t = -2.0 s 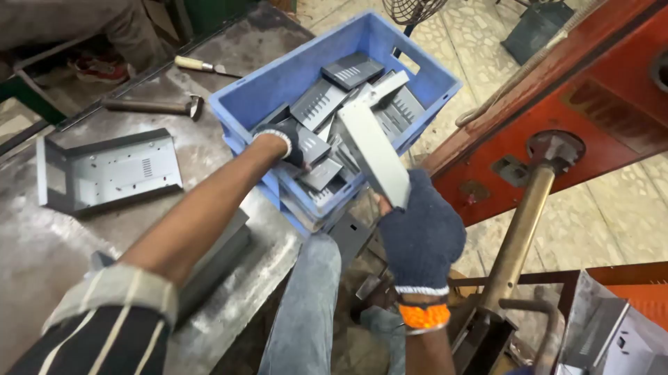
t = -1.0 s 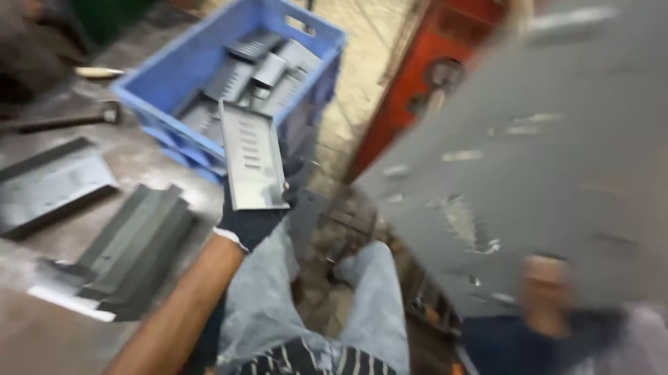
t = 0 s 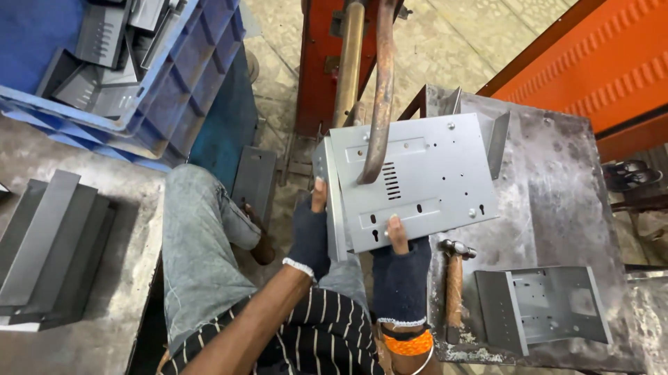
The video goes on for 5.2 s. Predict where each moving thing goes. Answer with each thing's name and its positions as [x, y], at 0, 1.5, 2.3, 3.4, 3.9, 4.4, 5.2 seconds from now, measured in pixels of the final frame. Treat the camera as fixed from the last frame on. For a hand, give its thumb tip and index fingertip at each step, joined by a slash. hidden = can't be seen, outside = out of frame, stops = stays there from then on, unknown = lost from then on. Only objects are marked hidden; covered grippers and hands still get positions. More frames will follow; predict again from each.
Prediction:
grey sheet-metal chassis: [414, 179] [403, 113] [419, 130] [428, 137] [418, 126] [395, 119] [392, 127]
grey louvered metal panel: [329, 198] [328, 140] [336, 158] [378, 211] [392, 205] [399, 199] [368, 204]
left hand: [317, 184]/[338, 199] [353, 194]/[314, 115] [303, 169]/[338, 157] [340, 175]/[352, 168] [342, 186]/[351, 157] [349, 199]/[345, 165] [323, 190]/[320, 151]
right hand: [397, 220]/[400, 201] [394, 155]/[396, 137] [408, 175]/[397, 165] [446, 175]/[437, 154] [454, 148]/[439, 132] [431, 130]/[417, 122] [421, 150]/[410, 131]

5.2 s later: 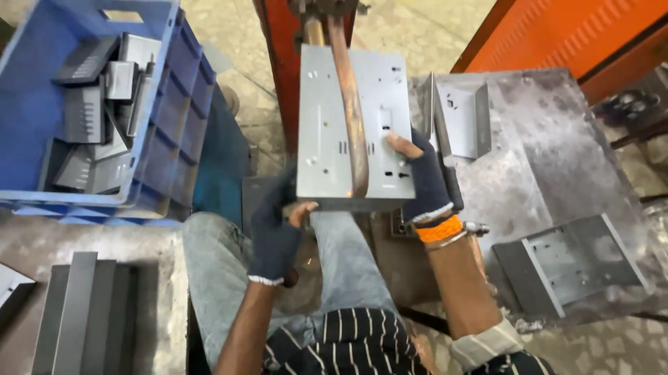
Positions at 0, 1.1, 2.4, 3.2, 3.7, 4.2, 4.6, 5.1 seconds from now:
grey sheet-metal chassis: [355, 127] [404, 191] [475, 220] [488, 228] [493, 235] [441, 244] [398, 197] [419, 166]
grey louvered metal panel: [353, 205] [371, 252] [457, 274] [448, 235] [452, 241] [388, 295] [333, 195] [339, 181]
ball-peen hammer with wooden handle: [478, 255] [478, 255] [610, 278] [543, 315] [528, 315] [485, 282] stops
left hand: [308, 203]/[294, 168] [377, 249]/[374, 239] [451, 233]/[447, 240] [442, 199]/[445, 198] [443, 205]/[444, 207] [372, 272]/[360, 247] [341, 208]/[319, 161] [352, 202]/[331, 138]
right hand: [387, 141]/[373, 126] [404, 212]/[390, 202] [615, 269]/[590, 246] [547, 314]/[527, 295] [534, 303]/[519, 294] [491, 225]/[489, 211] [384, 168]/[400, 187] [387, 155]/[405, 173]

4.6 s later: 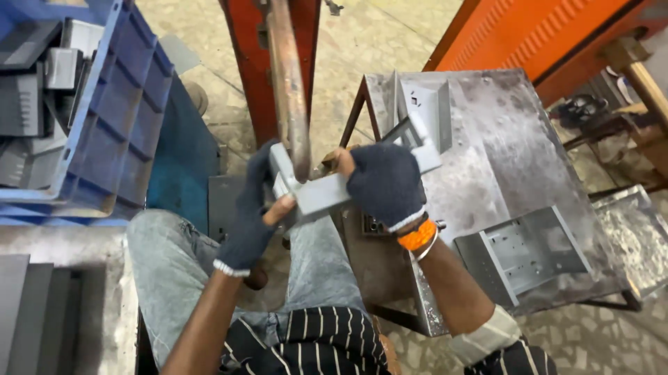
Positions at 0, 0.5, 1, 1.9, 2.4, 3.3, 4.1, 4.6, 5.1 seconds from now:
grey sheet-metal chassis: [350, 185] [371, 155] [374, 164] [351, 160] [226, 213] [221, 136] [237, 126] [230, 159] [513, 230]
grey louvered metal panel: [284, 182] [291, 169] [296, 180] [282, 177] [315, 206] [314, 150] [322, 137] [325, 164] [585, 281]
left hand: [292, 196]/[272, 148] [303, 190]/[285, 125] [304, 204]/[285, 143] [236, 155]/[277, 134] [255, 177]/[244, 204] [270, 127]/[253, 139] [275, 124]/[264, 125] [278, 143]/[262, 160] [495, 287]/[503, 273]
right hand: [333, 155]/[351, 176] [339, 143]/[357, 161] [338, 151]/[357, 171] [328, 139]/[341, 150] [371, 186]/[369, 174] [300, 166]/[319, 118] [348, 130]/[328, 104] [363, 142]/[332, 134] [646, 241]/[604, 258]

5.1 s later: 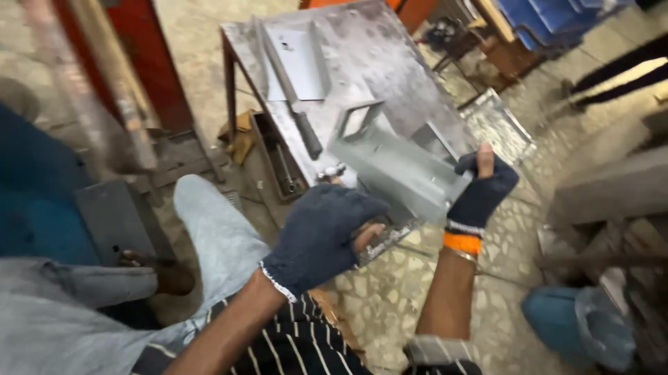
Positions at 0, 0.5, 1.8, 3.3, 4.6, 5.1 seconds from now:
grey sheet-metal chassis: [395, 167] [416, 169] hidden hidden [334, 179] [334, 179]
grey louvered metal panel: [457, 193] [443, 202] hidden hidden hidden [372, 213]
grey sheet-metal chassis: hidden hidden outside outside [234, 126] [235, 137]
grey louvered metal panel: hidden hidden hidden outside [134, 203] [163, 190]
left hand: [379, 234]/[383, 217] [359, 234]/[357, 227] unknown
right hand: [490, 143]/[466, 168] [432, 196]/[437, 209] outside outside [223, 162]/[224, 144] [226, 182]/[228, 163]

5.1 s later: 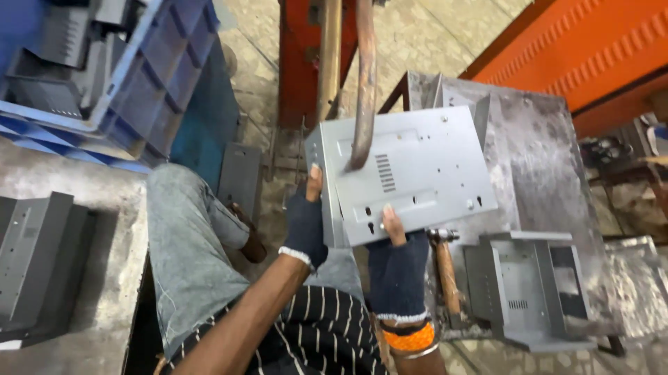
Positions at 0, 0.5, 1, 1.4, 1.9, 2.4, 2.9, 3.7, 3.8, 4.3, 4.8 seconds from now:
grey sheet-metal chassis: [407, 175] [399, 135] [393, 109] [395, 110] [414, 116] [409, 138] [416, 132] [381, 104] [388, 110] [374, 110] [366, 114]
grey louvered metal panel: [324, 187] [320, 158] [318, 126] [318, 121] [332, 139] [371, 209] [371, 206] [396, 180] [400, 188] [366, 194] [346, 195]
left hand: [316, 171]/[336, 177] [346, 223]/[309, 141] [344, 189]/[296, 98] [342, 187]/[301, 95] [308, 158]/[333, 120] [325, 163]/[340, 147] [335, 164]/[347, 158] [361, 189]/[342, 155] [365, 191]/[342, 153] [326, 193]/[309, 147] [308, 183]/[297, 144]
right hand: [393, 216]/[394, 196] [393, 181]/[390, 159] [383, 149]/[384, 127] [372, 150]/[378, 131] [401, 164]/[399, 141] [436, 168]/[423, 148] [436, 169]/[429, 148] [419, 121]/[404, 115] [424, 118]/[406, 109] [411, 131]/[399, 116] [406, 140]/[392, 120]

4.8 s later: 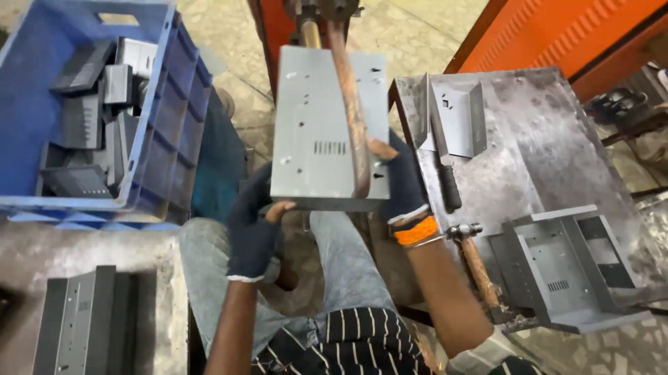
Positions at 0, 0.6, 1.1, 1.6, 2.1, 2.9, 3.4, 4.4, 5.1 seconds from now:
ball-peen hammer with wooden handle: [476, 266] [476, 266] [476, 266] [518, 244] [565, 244] [550, 313] [484, 244] hidden hidden
grey sheet-metal chassis: [331, 125] [342, 118] [394, 178] [451, 194] [448, 198] [475, 211] [457, 218] [403, 153] [409, 149]
grey louvered metal panel: [329, 204] [337, 195] [378, 238] [422, 247] [431, 252] [435, 212] [418, 223] [325, 171] [330, 163]
left hand: [293, 201]/[274, 166] [298, 183]/[284, 155] [400, 229]/[395, 223] [421, 222]/[419, 218] [429, 228]/[423, 224] [429, 191]/[427, 184] [404, 202]/[405, 198] [337, 188]/[314, 132] [340, 180]/[320, 123]
right hand: [372, 141]/[357, 125] [390, 138]/[367, 125] [414, 217]/[420, 215] [494, 239]/[511, 222] [564, 223]/[544, 217] [563, 294]/[543, 280] [480, 247]/[488, 225] [365, 145]/[378, 161] [367, 139]/[384, 157]

